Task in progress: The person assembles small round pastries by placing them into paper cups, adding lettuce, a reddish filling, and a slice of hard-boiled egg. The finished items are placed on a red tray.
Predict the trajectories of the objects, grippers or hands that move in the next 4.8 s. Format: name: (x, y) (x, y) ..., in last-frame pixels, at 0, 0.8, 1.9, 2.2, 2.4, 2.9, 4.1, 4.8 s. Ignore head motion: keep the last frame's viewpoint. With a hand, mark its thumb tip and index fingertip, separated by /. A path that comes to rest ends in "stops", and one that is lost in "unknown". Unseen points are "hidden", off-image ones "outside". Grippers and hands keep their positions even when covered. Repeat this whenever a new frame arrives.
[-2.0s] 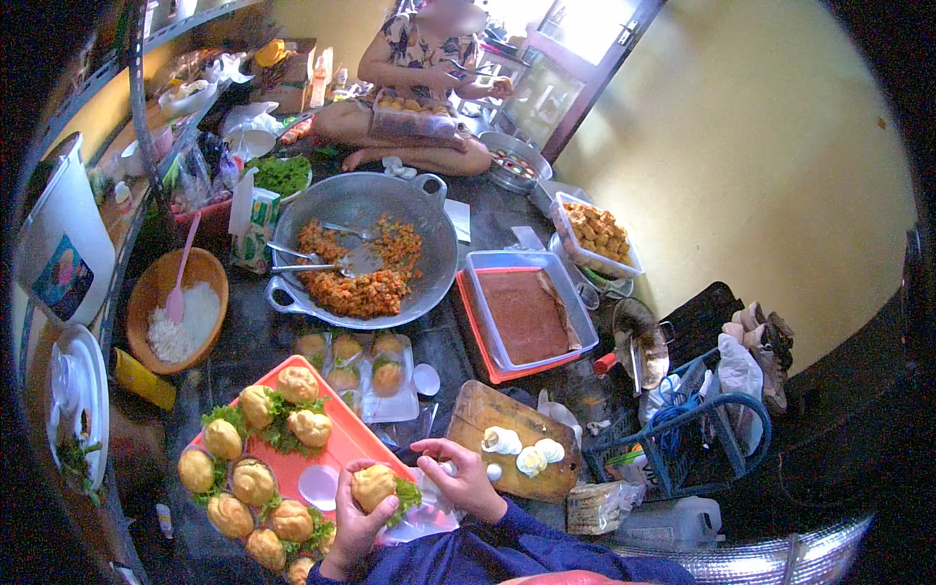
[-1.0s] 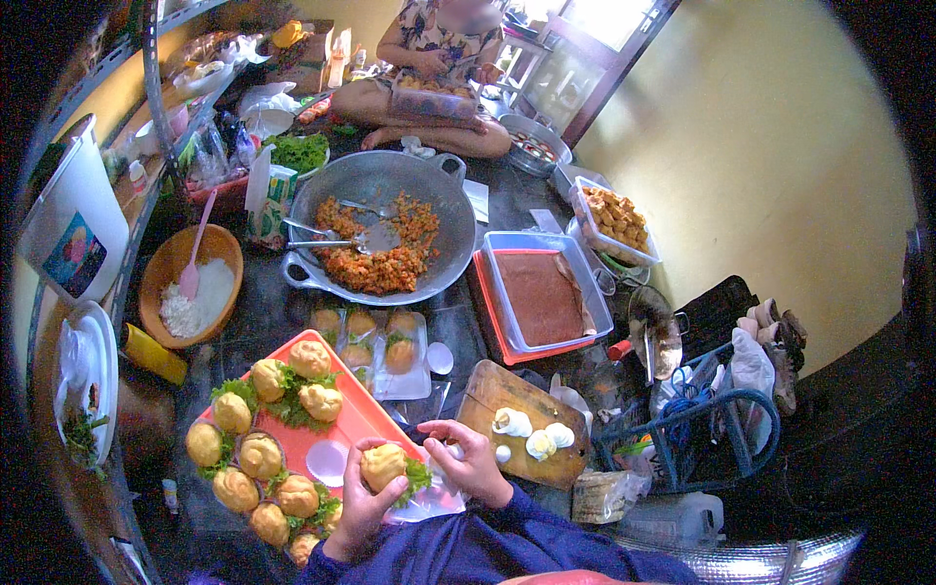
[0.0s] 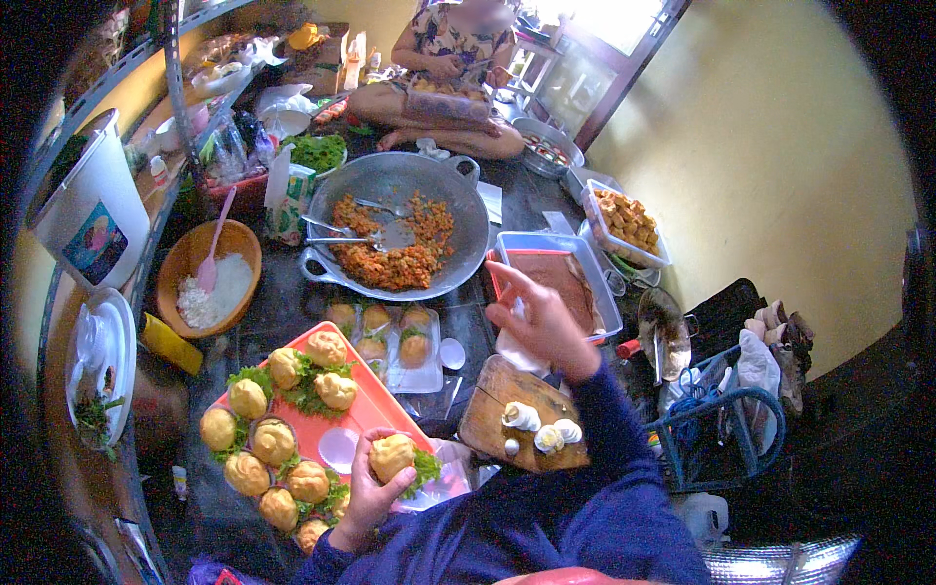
small crumpled white tissue: (519, 309) (520, 284) (493, 333) hidden hidden hidden hidden (545, 432)
right hand: (495, 307)/(493, 268) (491, 290)/(493, 254) (471, 342)/(469, 307) (463, 376)/(459, 343) (456, 397)/(452, 367) (452, 423)/(444, 392) (453, 468)/(443, 436) (526, 429)/(533, 408)

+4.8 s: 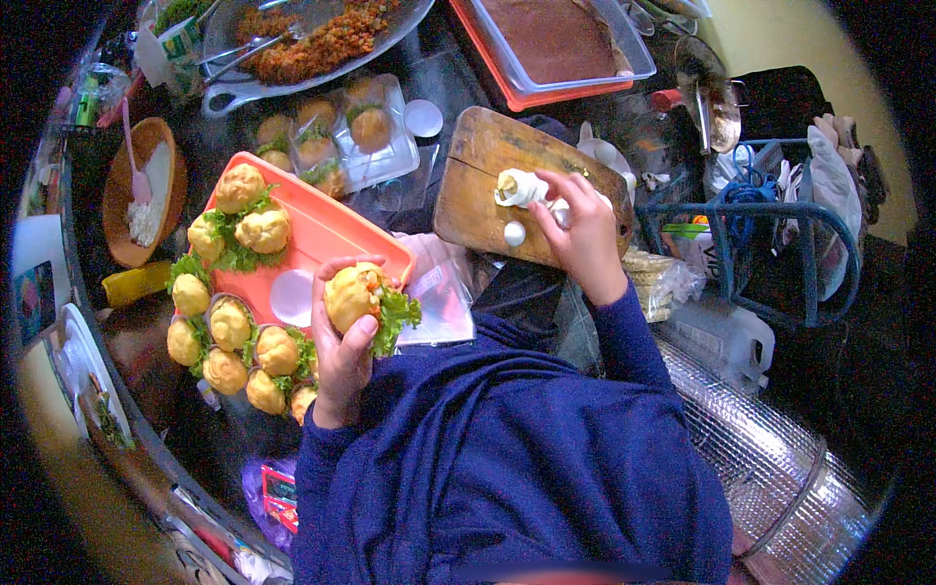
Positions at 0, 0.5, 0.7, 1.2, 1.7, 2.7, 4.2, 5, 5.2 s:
round yellow pastry with lettuce: (353, 298) (359, 293) (359, 294) (355, 295) (348, 301) (349, 298) (335, 308) (353, 302) (346, 299)
hard-boiled egg slice: (510, 186) (510, 186) (510, 186) (505, 181) (508, 175) (510, 186) (311, 309) hidden hidden
small crumpled white tissue: (560, 212) (550, 202) (547, 199) (538, 190) (547, 172) (544, 183) (382, 269) (374, 256) (379, 261)
right hand: (532, 208)/(539, 177) (508, 204)/(513, 169) (508, 204)/(510, 170) (517, 198)/(520, 174) (518, 178)/(524, 164) (517, 197)/(524, 179) (356, 306)/(361, 281) (350, 282)/(345, 275) (351, 294)/(346, 278)

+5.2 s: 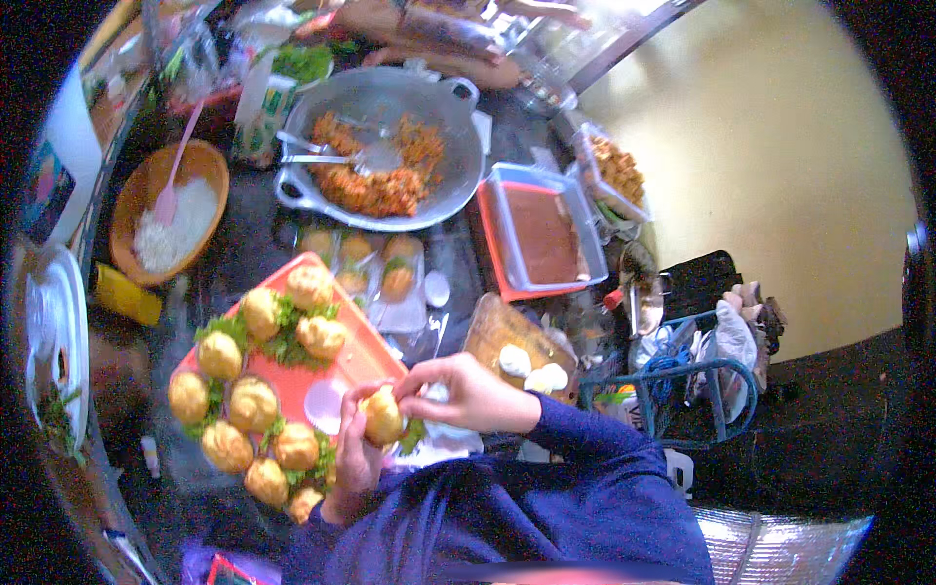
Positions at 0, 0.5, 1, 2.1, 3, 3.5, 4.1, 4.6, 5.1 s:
small crumpled white tissue: (436, 392) (449, 407) (482, 391) (475, 388) (473, 390) (449, 413) (465, 401) (441, 429) (421, 428)
left hand: (358, 409)/(375, 384) (372, 408)/(388, 383) (383, 413)/(384, 384) (380, 413)/(385, 386) (380, 413)/(384, 385) (374, 411)/(381, 384) (377, 410)/(376, 383) (388, 428)/(378, 399) (351, 432)/(350, 395)
right hand: (406, 412)/(400, 399) (419, 423)/(415, 406) (447, 392)/(439, 384) (442, 390)/(435, 380) (440, 391)/(432, 379) (417, 427)/(403, 396) (426, 402)/(417, 373) (406, 444)/(398, 402) (384, 444)/(381, 414)

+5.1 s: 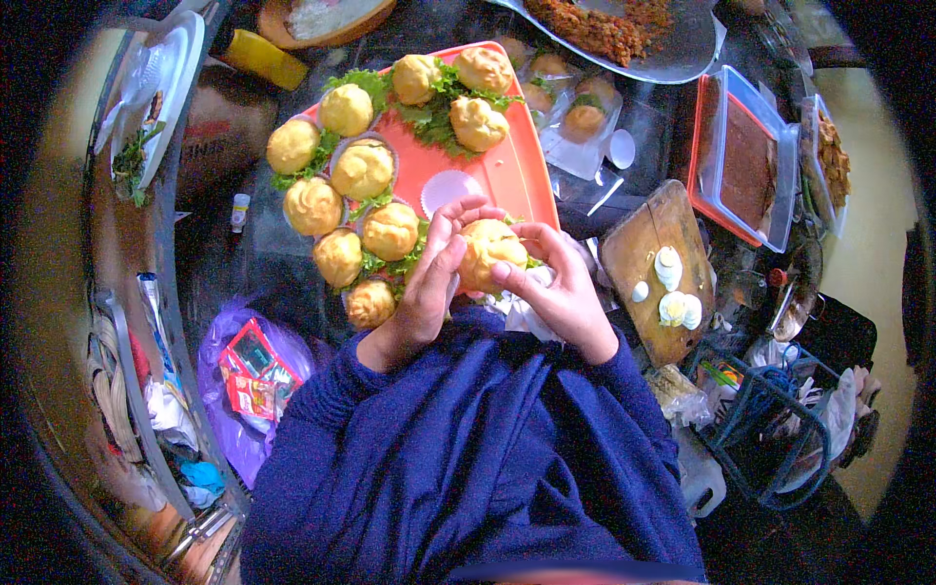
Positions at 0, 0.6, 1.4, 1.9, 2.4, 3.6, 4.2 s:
round yellow pastry with lettuce: (491, 254) (454, 204) (446, 201) (443, 198) (446, 197) (453, 203) (453, 203)
small crumpled white tissue: (541, 275) (508, 218) (502, 220) (500, 208) (508, 209) (559, 191) (499, 150)
left hand: (461, 236)/(481, 199) (377, 218)/(384, 174) (426, 222)/(426, 192) (428, 220)/(429, 188) (428, 218)/(426, 185) (436, 169)/(433, 127) (441, 181)/(435, 134)
right hand: (491, 269)/(505, 239) (459, 215)/(483, 193) (460, 216)/(475, 184) (463, 204)/(471, 177) (474, 193)/(476, 176) (524, 168)/(533, 156) (452, 152)/(496, 125)

